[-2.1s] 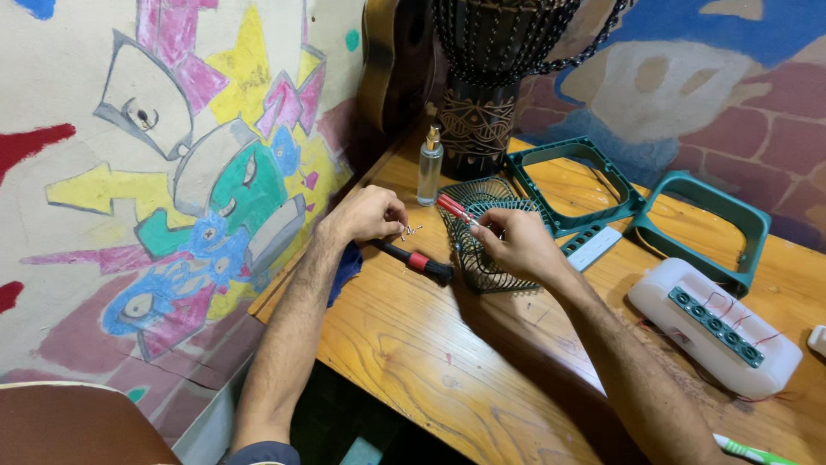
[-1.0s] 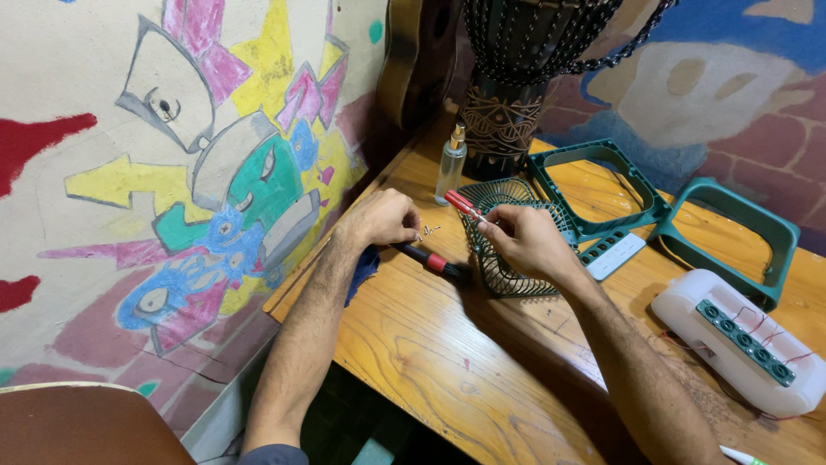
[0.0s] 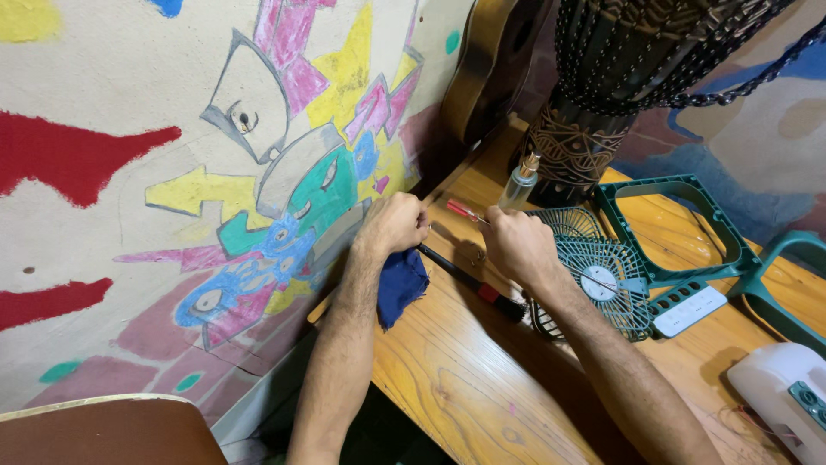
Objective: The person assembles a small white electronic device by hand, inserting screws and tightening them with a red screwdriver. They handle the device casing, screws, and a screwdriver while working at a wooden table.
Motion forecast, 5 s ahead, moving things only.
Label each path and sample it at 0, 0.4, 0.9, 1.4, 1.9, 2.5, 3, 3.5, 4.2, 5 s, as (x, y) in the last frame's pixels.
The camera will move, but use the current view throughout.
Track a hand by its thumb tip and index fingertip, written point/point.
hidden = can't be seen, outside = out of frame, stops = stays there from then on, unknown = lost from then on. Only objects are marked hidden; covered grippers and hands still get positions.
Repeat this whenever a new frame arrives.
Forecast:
red-handled screwdriver: (503, 231) (494, 231) (501, 232) (558, 250) (715, 289) outside outside outside outside outside
white device casing with green button strip: (787, 398) (787, 398) (787, 398) (787, 398) (787, 398) (791, 440) (794, 445) (795, 422) (824, 431) outside
small silver screw: hidden hidden (426, 222) (501, 238) (666, 319) hidden hidden hidden outside outside
left hand: (419, 228)/(420, 225) (415, 226)/(418, 226) (425, 227)/(423, 222) (500, 241)/(496, 233) (661, 325)/(658, 314) (764, 423)/(820, 404) (771, 444)/outside (787, 440)/outside outside outside
right hand: (483, 227)/(496, 228) (471, 227)/(487, 225) (479, 226)/(492, 228) (535, 237)/(543, 229) (701, 280)/(705, 253) outside outside outside outside outside

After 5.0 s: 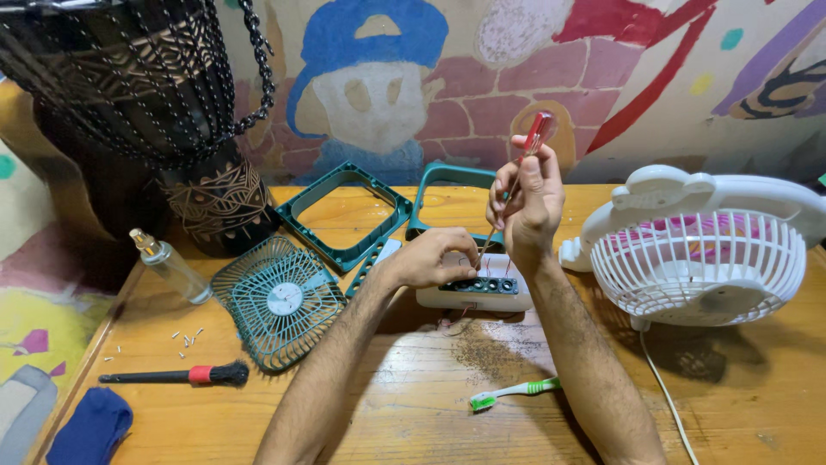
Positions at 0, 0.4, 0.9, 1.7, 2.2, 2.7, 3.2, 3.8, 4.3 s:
red-handled screwdriver: (516, 183) (519, 182) (490, 190) (495, 191) (497, 186) (493, 181) (488, 185) stops
left hand: (473, 278)/(473, 267) (476, 279)/(476, 270) (477, 249)/(487, 257) (480, 255)/(481, 258) (479, 252)/(479, 255) (476, 252)/(486, 254) (480, 255)/(481, 258) (478, 255)/(479, 259) (478, 256)/(475, 258)
right hand: (533, 159)/(518, 142) (533, 143)/(535, 121) (510, 143)/(492, 123) (531, 138)/(490, 153) (523, 142)/(498, 146) (516, 143)/(492, 143) (518, 143)/(484, 164) (508, 146)/(493, 152) (511, 144)/(480, 158)

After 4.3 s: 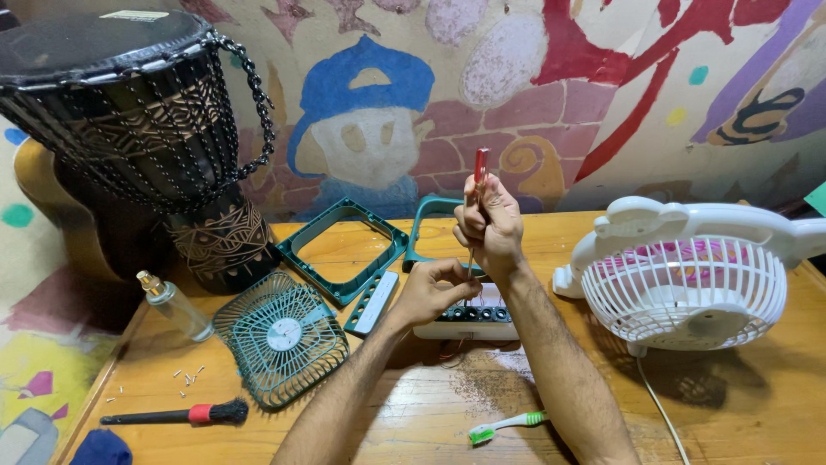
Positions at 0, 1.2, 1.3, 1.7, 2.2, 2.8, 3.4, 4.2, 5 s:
left hand: (474, 285)/(471, 287) (474, 288)/(478, 287) (473, 288)/(477, 286) (475, 290)/(473, 291) (479, 291)/(465, 292) (473, 280)/(483, 275) (476, 280)/(474, 278) (481, 286)/(473, 281) (472, 279)/(483, 272)
right hand: (497, 179)/(470, 193) (502, 194)/(490, 190) (501, 192)/(487, 193) (503, 182)/(467, 200) (500, 185)/(472, 194) (508, 178)/(476, 202) (470, 188)/(486, 171) (498, 187)/(498, 180) (493, 188)/(488, 155)

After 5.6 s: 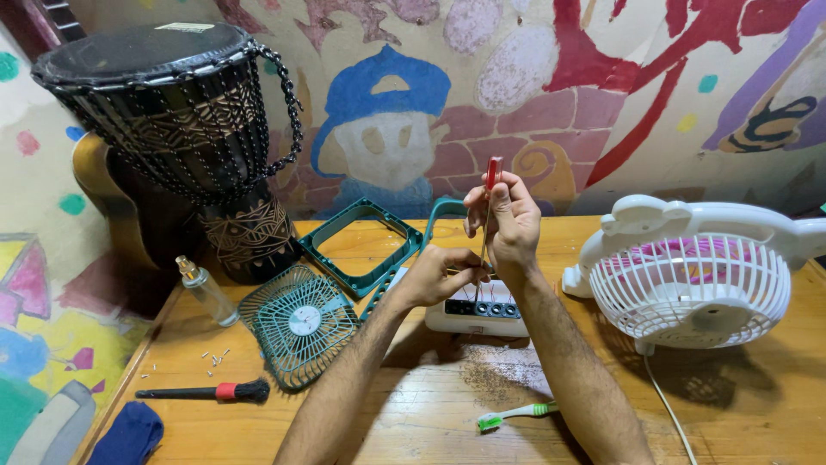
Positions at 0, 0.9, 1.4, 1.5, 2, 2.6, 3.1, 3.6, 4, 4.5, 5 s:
red-handled screwdriver: (488, 222) (488, 218) (485, 218) (486, 217) (491, 216) (503, 210) (510, 204) (500, 211) (445, 252) (334, 306) (257, 326)
left hand: (478, 271)/(486, 269) (485, 272)/(480, 267) (478, 275)/(483, 271) (478, 275)/(480, 271) (483, 275)/(479, 268) (481, 310)/(474, 297) (478, 310)/(472, 303) (484, 303)/(473, 294) (411, 302)/(404, 296) (215, 344)/(212, 338) (153, 365)/(151, 358)
right hand: (503, 188)/(486, 180) (507, 183)/(480, 187) (493, 189)/(481, 186) (500, 188)/(477, 190) (496, 189)/(489, 197) (528, 181)/(497, 192) (529, 171)/(501, 187) (510, 174)/(487, 195) (425, 241)/(424, 248) (317, 314)/(323, 307) (231, 340)/(235, 330)

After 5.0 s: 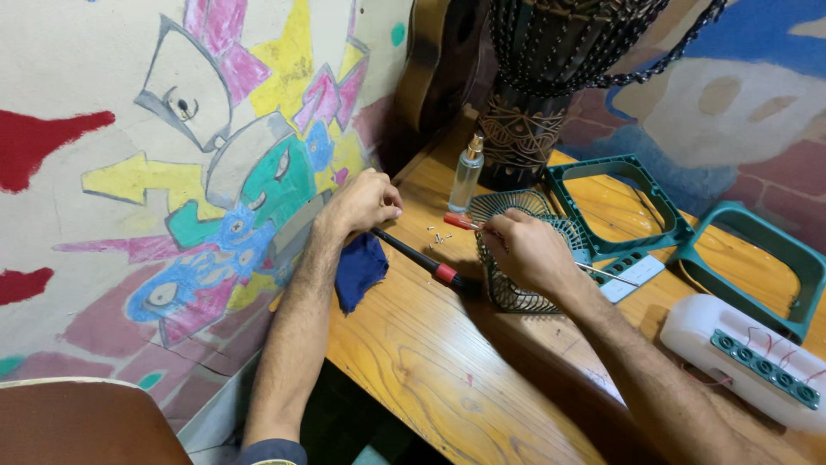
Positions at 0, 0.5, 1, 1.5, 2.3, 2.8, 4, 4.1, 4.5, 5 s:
red-handled screwdriver: (514, 242) (474, 224) (480, 223) (577, 242) outside outside outside outside outside outside
white device casing with green button strip: (754, 362) (754, 362) (754, 362) (754, 362) (754, 362) (760, 388) (771, 390) (774, 391) (790, 398) (790, 398)
small silver screw: hidden (399, 208) (406, 200) (501, 233) (750, 372) hidden outside hidden hidden hidden
left hand: (398, 214)/(397, 208) (398, 214)/(398, 207) (403, 204)/(402, 198) (501, 239)/(498, 228) (739, 377)/(745, 364) (745, 401)/(793, 376) outside outside outside outside
right hand: (486, 240)/(489, 232) (447, 224)/(445, 210) (455, 221)/(458, 216) (544, 235)/(545, 221) outside outside outside outside outside outside

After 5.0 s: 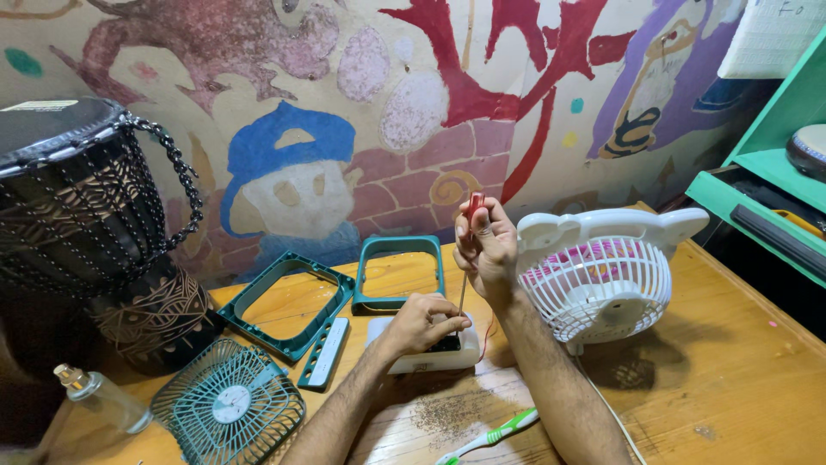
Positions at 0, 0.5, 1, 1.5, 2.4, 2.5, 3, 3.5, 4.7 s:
red-handled screwdriver: (469, 247) (472, 247) (472, 245) (464, 249) (459, 252) (460, 251) (463, 251) (459, 256) (458, 261)
left hand: (467, 325)/(464, 320) (469, 326)/(459, 324) (470, 326)/(460, 322) (459, 319)/(461, 320) (465, 331)/(448, 324) (465, 330)/(450, 323) (458, 330)/(457, 325) (462, 333)/(454, 328) (459, 339)/(452, 331)
right hand: (487, 210)/(469, 209) (485, 215)/(473, 208) (498, 206)/(469, 217) (483, 213)/(465, 212) (480, 219)/(453, 236) (482, 214)/(454, 236) (482, 225)/(459, 227) (471, 242)/(460, 245) (474, 257)/(457, 263)

